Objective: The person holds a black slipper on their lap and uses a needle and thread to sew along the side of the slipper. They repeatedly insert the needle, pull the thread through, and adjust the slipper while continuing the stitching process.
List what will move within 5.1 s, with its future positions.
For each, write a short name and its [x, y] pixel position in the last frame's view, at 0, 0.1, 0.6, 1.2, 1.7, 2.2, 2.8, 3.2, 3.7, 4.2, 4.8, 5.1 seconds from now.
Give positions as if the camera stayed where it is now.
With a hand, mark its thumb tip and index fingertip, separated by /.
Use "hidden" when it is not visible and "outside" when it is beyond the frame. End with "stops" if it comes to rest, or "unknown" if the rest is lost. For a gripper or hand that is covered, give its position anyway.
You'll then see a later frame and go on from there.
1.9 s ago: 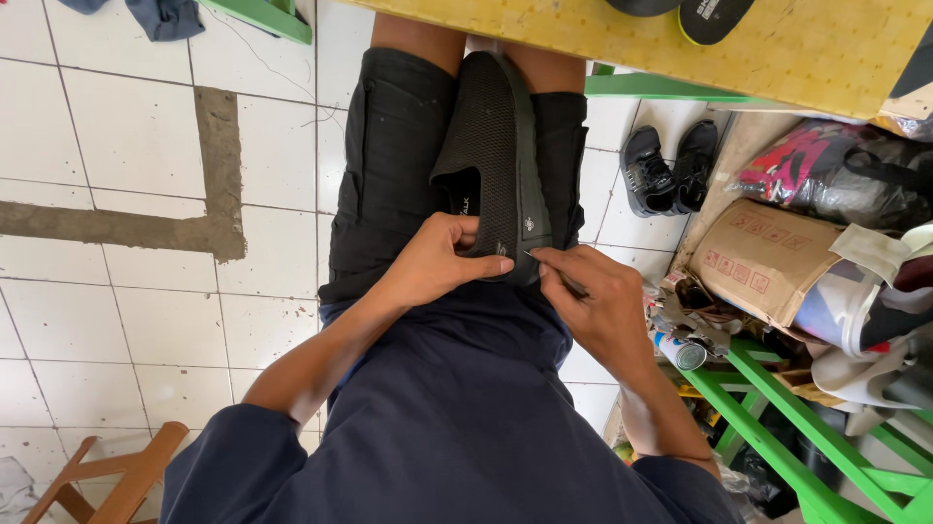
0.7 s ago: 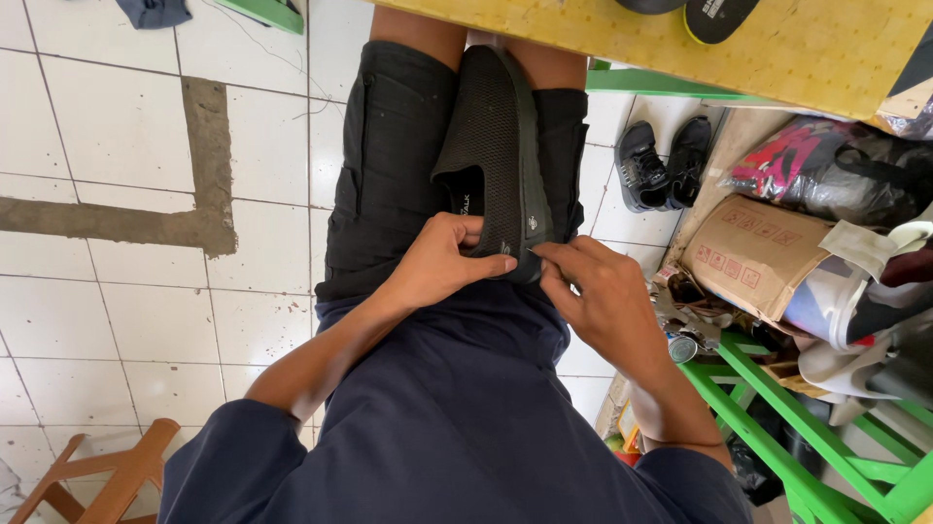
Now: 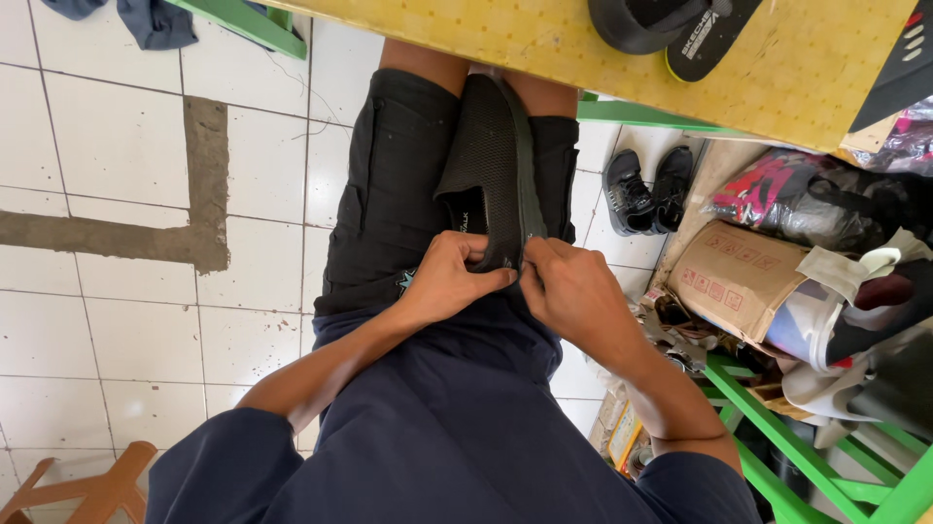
black slip-on shoe: [493, 178] [493, 179] [500, 187] [498, 186] [495, 185] [499, 185] [501, 185] [499, 185] [502, 187] [503, 187] [508, 184] [512, 182]
sewing needle (awl): hidden hidden hidden hidden hidden hidden [542, 272] [549, 275] [588, 287] [563, 272] [582, 283] [592, 288]
left hand: [513, 281]/[514, 283] [513, 281]/[505, 291] [464, 222]/[481, 225] [482, 270]/[486, 270] [508, 258]/[509, 262] [498, 266]/[507, 265] [508, 269]/[524, 263] [499, 249]/[519, 267] [491, 245]/[513, 268] [497, 241]/[523, 261] [494, 232]/[501, 264] [489, 216]/[470, 243]
right hand: [528, 270]/[528, 276] [530, 267]/[534, 276] [547, 276]/[551, 286] [547, 278]/[550, 280] [551, 281]/[543, 280] [547, 276]/[545, 280] [553, 274]/[552, 281] [563, 289]/[559, 303] [567, 298]/[557, 283] [558, 268]/[559, 280] [646, 366]/[651, 365] [572, 291]/[604, 226]

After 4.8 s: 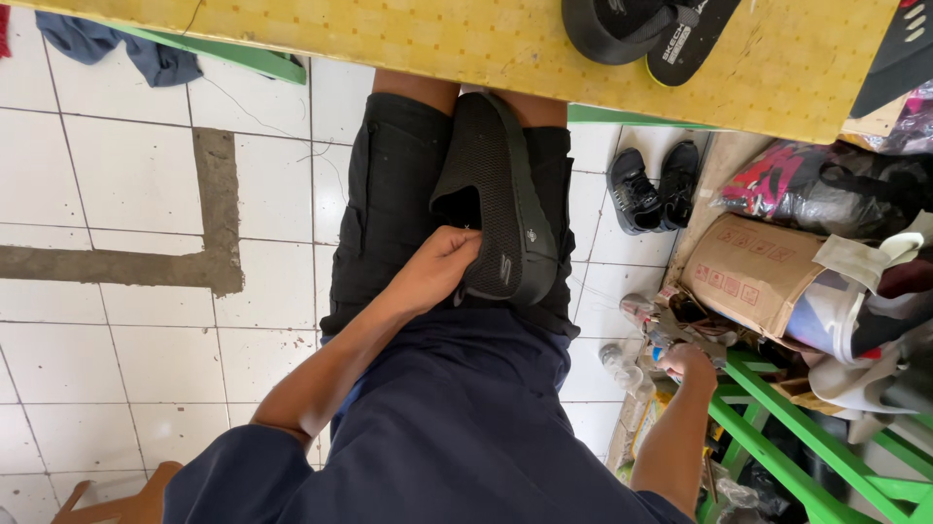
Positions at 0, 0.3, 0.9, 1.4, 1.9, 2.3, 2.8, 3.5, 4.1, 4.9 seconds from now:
sewing needle (awl): [575, 292] [586, 297] hidden hidden [570, 304] [576, 304] [561, 293] [539, 277] stops
left hand: [484, 246]/[492, 278] [477, 231]/[459, 260] [504, 254]/[519, 254] [523, 271]/[532, 273] [531, 266]/[532, 262] [529, 263]/[533, 262] [514, 295]/[515, 286] [515, 294]/[508, 293] [514, 294]/[509, 291] [518, 291]/[505, 298]
right hand: [656, 368]/[662, 366] [565, 300]/[595, 233] [513, 296]/[531, 306] [527, 298]/[555, 303] [529, 292]/[560, 309] [528, 292]/[554, 295] [607, 282]/[591, 259] [553, 294]/[539, 284] [554, 290]/[539, 284] [543, 287]/[547, 298]

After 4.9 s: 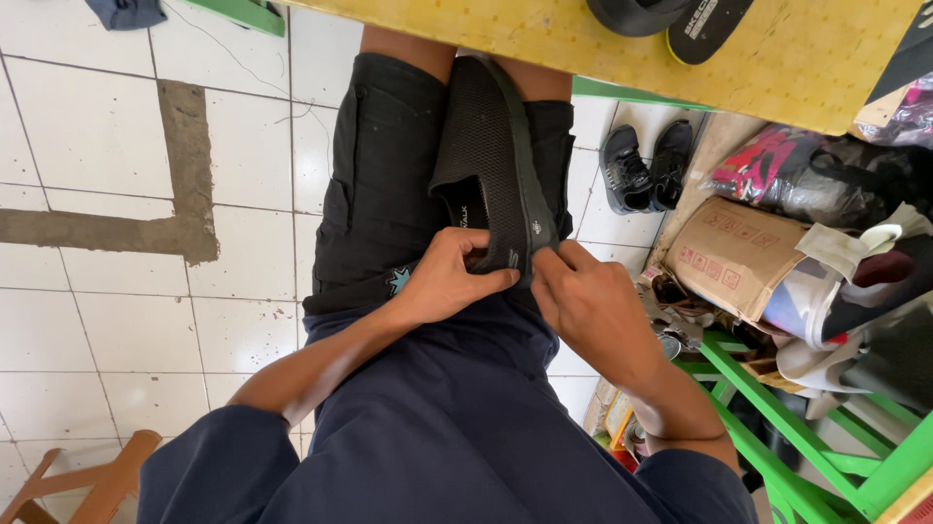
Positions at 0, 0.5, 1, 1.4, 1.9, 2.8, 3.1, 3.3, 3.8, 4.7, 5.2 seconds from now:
sewing needle (awl): [549, 265] [553, 264] hidden hidden hidden hidden [589, 267] [571, 261] [579, 255] [592, 257] [599, 259]
left hand: [518, 278]/[506, 286] [520, 275]/[522, 272] [491, 269]/[499, 267] [503, 245]/[504, 254] [507, 248]/[509, 257] [510, 256]/[526, 260] [499, 242]/[509, 267] [492, 231]/[520, 234] [494, 242]/[513, 267] [497, 209]/[522, 230] [489, 212]/[481, 248]
right hand: [545, 275]/[548, 286] [546, 266]/[554, 275] [568, 285]/[558, 283] [570, 279]/[558, 272] [571, 272]/[559, 276] [565, 267]/[581, 281] [609, 270]/[597, 283] [583, 269]/[574, 286] [581, 263]/[577, 255] [617, 346]/[632, 353] [563, 281]/[602, 183]

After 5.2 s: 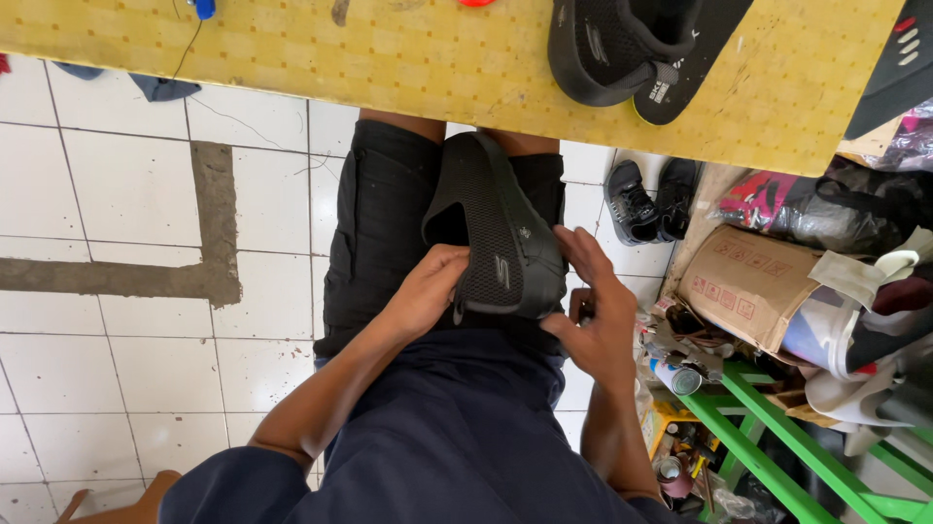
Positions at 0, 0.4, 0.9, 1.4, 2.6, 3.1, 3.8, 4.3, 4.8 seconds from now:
sewing needle (awl): [582, 307] hidden hidden hidden hidden [545, 303] [544, 302] hidden hidden
left hand: [481, 262]/[473, 297] [459, 241]/[461, 257] [507, 291]/[516, 287] [524, 296]/[528, 289] [515, 321]/[519, 309] [521, 322]/[521, 316] [523, 320]/[523, 314] stops
right hand: [547, 330]/[582, 235] [537, 310]/[589, 348] [530, 323]/[542, 275] [535, 323]/[564, 329] [604, 323]/[597, 283] [554, 319]/[544, 313] [561, 315]/[547, 310] [553, 311]/[556, 314] [551, 300]/[560, 306]

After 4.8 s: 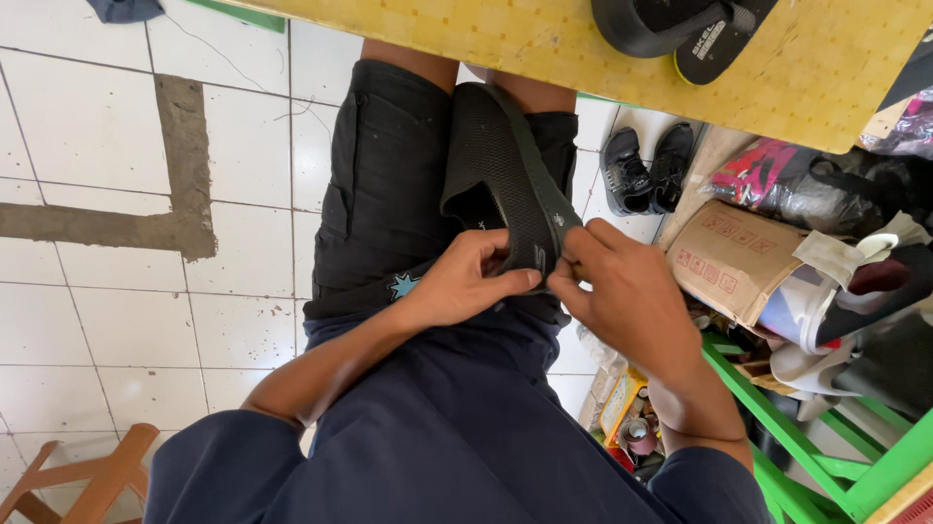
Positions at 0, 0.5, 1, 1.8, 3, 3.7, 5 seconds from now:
black slip-on shoe: [504, 183] [517, 186] stops
sewing needle (awl): hidden hidden hidden hidden [592, 250] [651, 279] [579, 243]
left hand: [534, 282]/[533, 287] [487, 233]/[484, 245] [531, 262]/[535, 267] [546, 282]/[544, 273] [522, 254]/[496, 280] [511, 243]/[482, 271] [513, 245]/[482, 272]
right hand: [567, 269]/[576, 276] [603, 288]/[595, 282] [585, 277]/[586, 289] [591, 284]/[582, 287] [604, 263]/[592, 256] [630, 270]/[619, 271] [586, 247]/[568, 239]

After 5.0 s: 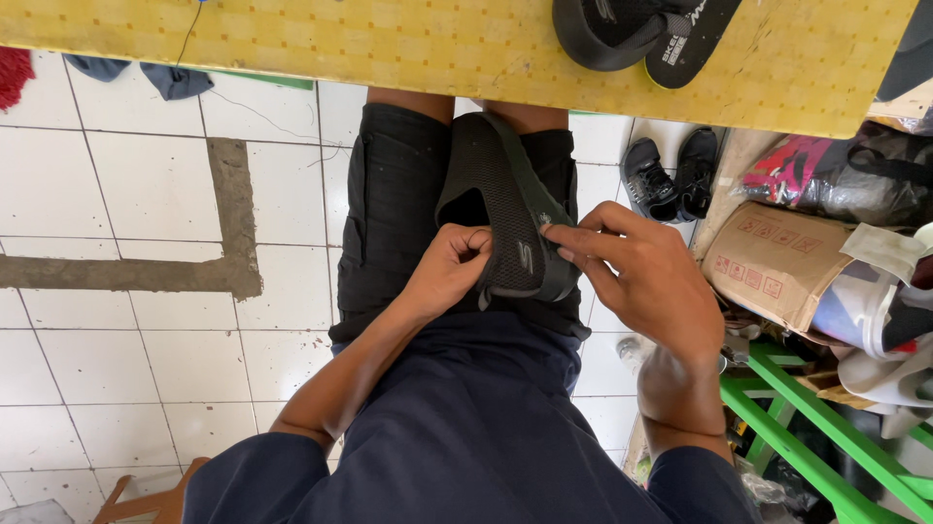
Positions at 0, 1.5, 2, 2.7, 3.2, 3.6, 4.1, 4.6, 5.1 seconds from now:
sewing needle (awl): [566, 247] [599, 283] [595, 287] [589, 293] [585, 287] [683, 216] [563, 276] [563, 275] hidden
left hand: [511, 257]/[482, 284] [458, 205]/[456, 237] [526, 263]/[523, 268] [543, 273]/[538, 281] [546, 262]/[530, 283] [530, 298]/[536, 281] [537, 295]/[532, 287] [536, 294]/[533, 286] [539, 293]/[532, 294]
right hand: [573, 251]/[555, 245] [548, 294]/[601, 296] [547, 285]/[541, 281] [555, 292]/[581, 295] [558, 296]/[576, 286] [685, 258]/[684, 223] [574, 291]/[565, 283] [580, 292]/[567, 286] [575, 287]/[576, 290]

